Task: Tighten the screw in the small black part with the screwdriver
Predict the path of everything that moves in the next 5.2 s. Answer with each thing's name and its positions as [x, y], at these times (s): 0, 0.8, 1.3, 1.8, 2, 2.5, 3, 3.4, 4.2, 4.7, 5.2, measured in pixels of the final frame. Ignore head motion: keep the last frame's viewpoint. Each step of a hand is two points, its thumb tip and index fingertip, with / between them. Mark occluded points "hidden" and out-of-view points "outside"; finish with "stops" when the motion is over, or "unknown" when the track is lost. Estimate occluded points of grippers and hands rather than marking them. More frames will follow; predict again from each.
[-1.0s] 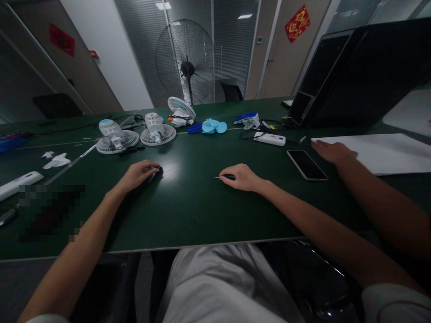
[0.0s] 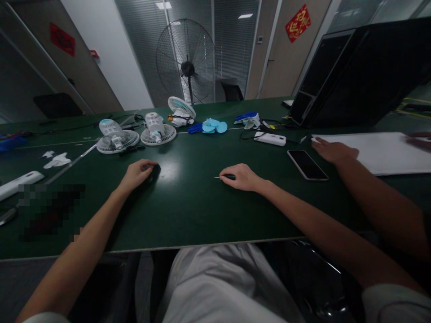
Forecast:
small black part: [156, 169] [205, 183] [205, 182] [207, 184] [205, 182] [205, 182] [200, 186] [150, 165] stops
left hand: [155, 168]/[157, 165] [205, 187]/[211, 174] [205, 187]/[210, 174] [206, 187]/[210, 183] [206, 187]/[210, 179] [205, 187]/[210, 178] [197, 188]/[204, 184] [150, 169]/[152, 163] [136, 171]/[135, 169] [133, 167]/[130, 166] [148, 164]/[147, 162]

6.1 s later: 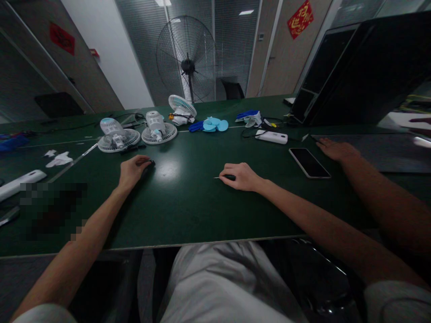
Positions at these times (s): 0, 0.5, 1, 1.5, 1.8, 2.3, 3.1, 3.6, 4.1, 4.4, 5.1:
small black part: [151, 163] [152, 165] [152, 164] [150, 165] [150, 166] [150, 167] [153, 166] [205, 175] [206, 176] stops
left hand: [151, 163]/[150, 160] [153, 163]/[150, 160] [155, 165]/[153, 161] [153, 167]/[152, 163] [152, 167]/[150, 164] [152, 167]/[150, 164] [155, 166]/[155, 162] [207, 180]/[212, 170] [209, 180]/[210, 177] stops

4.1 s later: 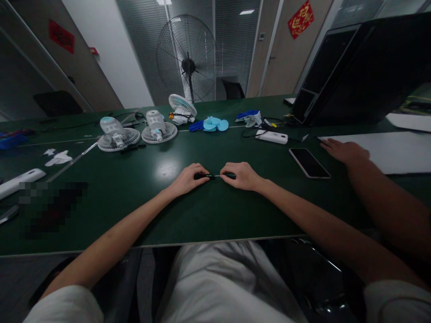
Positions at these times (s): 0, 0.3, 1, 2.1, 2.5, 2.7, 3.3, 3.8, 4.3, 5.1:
small black part: [207, 176] [206, 177] [209, 178] [157, 164] [147, 163] [146, 164] stops
left hand: [209, 179]/[210, 177] [209, 181]/[211, 178] [210, 181]/[211, 178] [154, 167]/[157, 162] [144, 166]/[147, 161] [141, 166]/[145, 162] [133, 166]/[136, 162] [128, 168]/[129, 166] [129, 169]/[128, 167] [123, 172]/[124, 173]

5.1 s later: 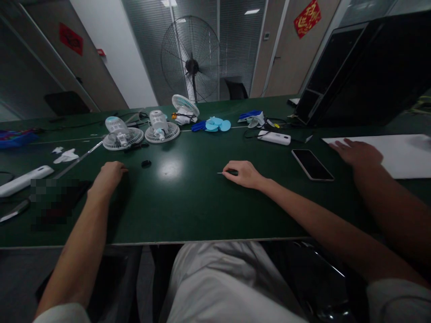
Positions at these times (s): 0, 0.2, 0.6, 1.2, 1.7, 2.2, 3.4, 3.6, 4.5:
small black part: [146, 163] [146, 163] [146, 163] [146, 163] [148, 163] [148, 163] [147, 165] [148, 164] [165, 166]
left hand: [126, 170]/[127, 171] [123, 172]/[125, 172] [124, 172]/[127, 169] [132, 165]/[133, 164] [146, 163]/[146, 160] [147, 163]/[145, 161] [145, 165]/[144, 162] [145, 165]/[147, 164] [165, 166]/[164, 164]

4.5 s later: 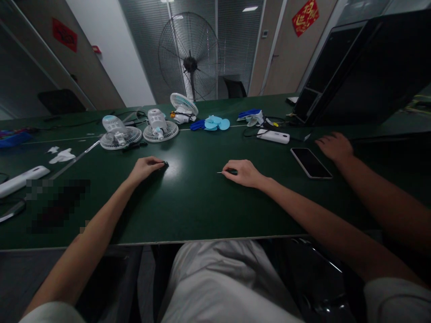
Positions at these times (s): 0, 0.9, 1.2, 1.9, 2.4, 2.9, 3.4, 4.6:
small black part: [165, 165] [205, 179] [205, 179] [208, 179] [172, 170] [144, 164] stops
left hand: [165, 165]/[163, 163] [211, 182]/[213, 180] [211, 183]/[213, 180] [210, 183]/[213, 180] [172, 173]/[175, 169] [144, 168]/[139, 163] [134, 165]/[132, 164] [143, 163]/[144, 160]

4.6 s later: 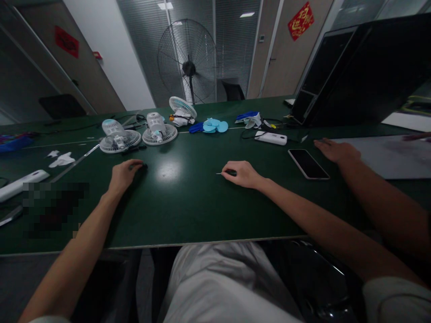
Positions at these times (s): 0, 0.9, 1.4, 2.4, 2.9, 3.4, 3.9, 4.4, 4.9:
small black-handled screwdriver: [228, 172] [229, 172] [228, 172] [223, 179] [221, 181] [222, 174] [228, 172] stops
small black part: [143, 167] [143, 167] [143, 166] [200, 180] [202, 182] [203, 182] [196, 187] [143, 167] [142, 169]
left hand: [141, 166]/[142, 163] [143, 165]/[141, 164] [144, 166]/[145, 166] [203, 184]/[206, 180] [206, 186]/[208, 183] [207, 186]/[208, 183] [194, 188]/[201, 185] [142, 170]/[144, 166] [133, 171]/[131, 171]
right hand: [224, 175]/[223, 175] [224, 175]/[223, 175] [224, 176]/[223, 175] [219, 182]/[218, 181] [217, 183]/[217, 182] [215, 176]/[215, 176] [223, 175]/[222, 174] stops

